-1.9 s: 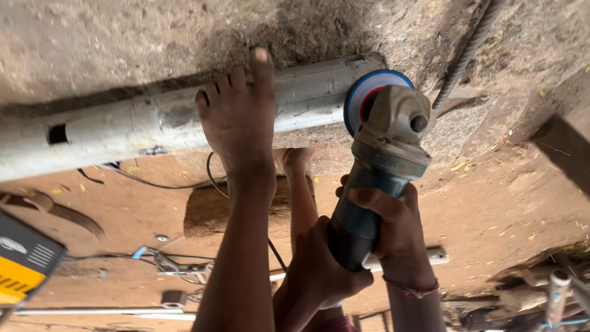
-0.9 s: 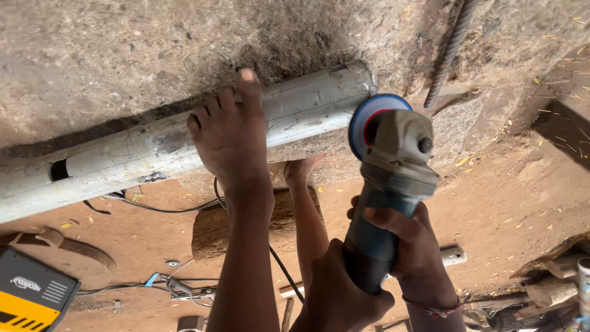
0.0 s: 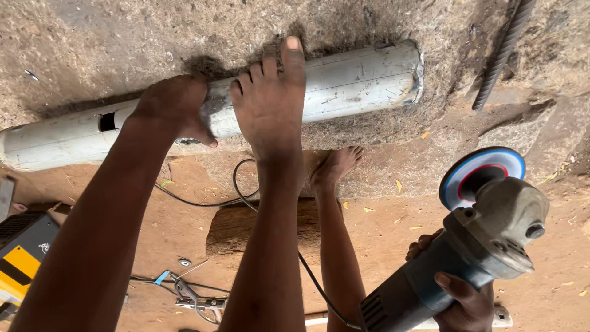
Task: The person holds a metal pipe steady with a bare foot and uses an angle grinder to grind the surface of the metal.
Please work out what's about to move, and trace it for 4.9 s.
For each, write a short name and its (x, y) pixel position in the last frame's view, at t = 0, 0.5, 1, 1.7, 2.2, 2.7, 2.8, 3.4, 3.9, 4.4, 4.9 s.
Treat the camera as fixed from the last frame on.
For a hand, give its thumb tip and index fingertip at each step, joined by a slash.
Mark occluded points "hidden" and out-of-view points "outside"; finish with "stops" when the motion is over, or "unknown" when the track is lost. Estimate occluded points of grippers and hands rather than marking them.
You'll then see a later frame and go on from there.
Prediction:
blue angle grinder: (457, 258) (448, 260) (415, 228) (411, 205) (430, 180) (421, 196) (425, 188) (430, 177) (429, 201) (418, 192) (405, 199)
metal pipe with square holes: (214, 109) (220, 124) (217, 117) stops
left hand: (214, 148)/(198, 94) (225, 133)/(198, 105) (285, 75)/(277, 57) (300, 78)/(289, 74) (304, 64)/(292, 60) (302, 68)/(291, 62) (300, 80)/(291, 74) (301, 73)/(288, 74) (300, 77)/(288, 76) (298, 75)/(287, 75) (297, 72)/(287, 68)
right hand: (437, 280)/(443, 229) (431, 277)/(433, 230) (400, 241)/(405, 201) (396, 222)/(395, 185) (412, 208)/(407, 185) (406, 210)/(401, 180) (412, 204)/(405, 182) (416, 195)/(408, 174) (419, 223)/(417, 193) (399, 217)/(400, 183) (387, 227)/(386, 191)

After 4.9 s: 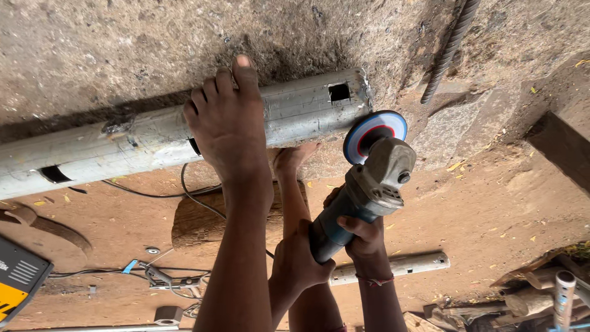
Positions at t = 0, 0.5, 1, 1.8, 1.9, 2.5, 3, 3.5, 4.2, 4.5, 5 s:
blue angle grinder: (358, 198) (362, 196) (348, 199) (372, 230) (369, 227) (361, 217) (379, 211) (364, 210) (370, 189) (364, 199) (357, 189)
metal pipe with square holes: (161, 138) (161, 138) (161, 138) (168, 128) (172, 132) (169, 111) (181, 117) (167, 140) stops
left hand: (243, 74)/(231, 70) (242, 72)/(229, 64) (245, 78)/(233, 71) (189, 163)/(160, 99) (192, 159)/(160, 102) (192, 138)/(166, 82) (202, 140)/(178, 88) (244, 84)/(242, 55) (244, 87)/(236, 64) (239, 92)/(229, 67) (244, 72)/(239, 41)
right hand: (343, 224)/(342, 187) (350, 223)/(352, 182) (339, 224)/(335, 187) (361, 254)/(364, 209) (357, 252)/(361, 208) (347, 240)/(353, 200) (368, 231)/(368, 194) (352, 228)/(356, 192) (354, 213)/(351, 184) (351, 218)/(349, 188) (344, 213)/(343, 189)

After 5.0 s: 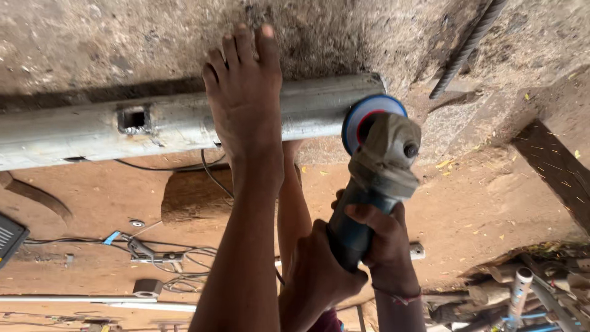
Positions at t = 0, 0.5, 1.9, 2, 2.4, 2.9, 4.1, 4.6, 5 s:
blue angle grinder: (372, 192) (376, 213) (405, 208) (408, 206) (415, 209) (420, 173) (425, 206) (392, 218) (369, 216)
left hand: (257, 67)/(255, 36) (259, 64)/(253, 34) (255, 74)/(246, 57) (257, 75)/(246, 58) (260, 75)/(249, 61) (262, 86)/(251, 65) (264, 78)/(254, 66) (243, 101)/(235, 89) (256, 79)/(236, 79)
right hand: (357, 215)/(353, 190) (361, 230)/(359, 196) (398, 227)/(389, 186) (400, 228)/(391, 184) (405, 231)/(397, 187) (419, 173)/(396, 170) (429, 212)/(401, 204) (383, 234)/(362, 209) (368, 231)/(349, 201)

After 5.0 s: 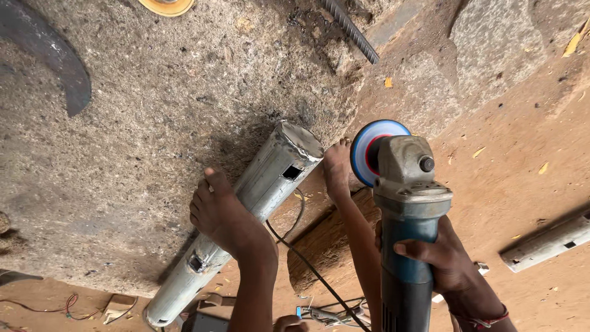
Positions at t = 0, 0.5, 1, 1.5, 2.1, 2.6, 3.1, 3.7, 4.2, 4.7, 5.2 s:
blue angle grinder: (408, 226) (387, 219) (379, 185) (366, 187) (364, 186) (369, 193) (359, 190) (357, 185) (383, 197) (420, 227) (431, 211)
metal pipe with square holes: (235, 219) (235, 219) (235, 219) (235, 219) (235, 219) (235, 219) (235, 219) (235, 219) (235, 219) (235, 219) (220, 194)
left hand: (218, 176)/(218, 175) (202, 152)/(216, 164) (216, 163)/(207, 145) (203, 168)/(194, 150) (202, 170)/(194, 158) (217, 176)/(207, 156) (208, 171)/(201, 164) (213, 170)/(202, 152) (216, 164)/(207, 146) (225, 172)/(210, 155) (233, 224)/(204, 187)
right hand: (404, 248)/(386, 214) (384, 238)/(368, 197) (374, 204)/(357, 176) (360, 206)/(344, 179) (355, 201)/(339, 181) (361, 209)/(343, 186) (354, 203)/(338, 185) (353, 199)/(334, 183) (377, 208)/(359, 191) (420, 245)/(397, 205) (427, 232)/(403, 193)

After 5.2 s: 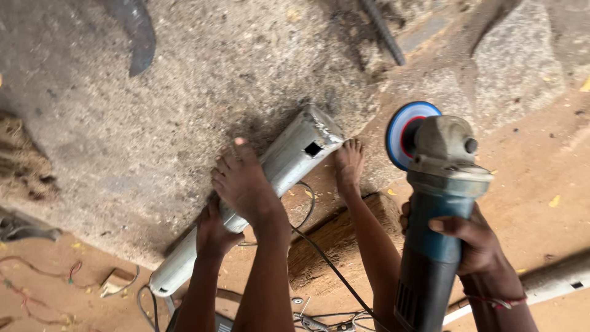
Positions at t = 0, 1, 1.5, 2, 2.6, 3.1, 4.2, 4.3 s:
blue angle grinder: (440, 210) (442, 209) (413, 211) (449, 190) (433, 175) (396, 167) (365, 169) (360, 167)
metal pipe with square holes: (247, 197) (223, 171) (229, 186) (211, 184) (236, 157) (234, 168) stops
left hand: (257, 227)/(234, 191) (237, 191)/(203, 166) (247, 200)/(210, 175) (229, 195)/(200, 199) (212, 166)/(210, 175) (224, 191)/(205, 175) (217, 180)/(203, 176) (216, 180)/(202, 176)
right hand: (435, 228)/(414, 196) (443, 232)/(413, 182) (410, 227)/(391, 188) (439, 203)/(427, 163) (430, 186)/(410, 150) (396, 183)/(377, 152) (364, 172)/(348, 159) (363, 173)/(347, 159)

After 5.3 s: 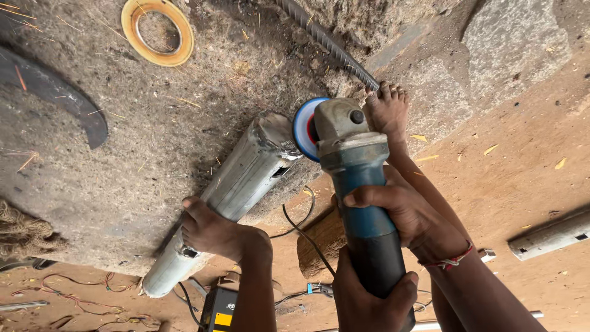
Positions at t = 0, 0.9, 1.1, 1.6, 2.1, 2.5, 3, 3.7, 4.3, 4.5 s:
blue angle grinder: (358, 184) (358, 177) (350, 182) (368, 195) (356, 209) (353, 210) (343, 206) (343, 203) (353, 197) (378, 217)
left hand: (204, 201)/(192, 201) (207, 201)/(186, 202) (201, 200)/(188, 201) (215, 213)/(207, 213) (193, 215)/(207, 213) (198, 214)/(204, 213) (227, 214)/(213, 218) (193, 216)/(206, 214) (192, 215)/(210, 213) (199, 219)/(213, 216)
right hand: (352, 201)/(339, 179) (354, 195)/(334, 171) (351, 203)/(332, 184) (368, 214)/(348, 187) (367, 222)/(341, 208) (358, 212)/(331, 215) (352, 206)/(324, 213) (346, 199)/(319, 211) (361, 193)/(333, 203) (384, 211)/(356, 219)

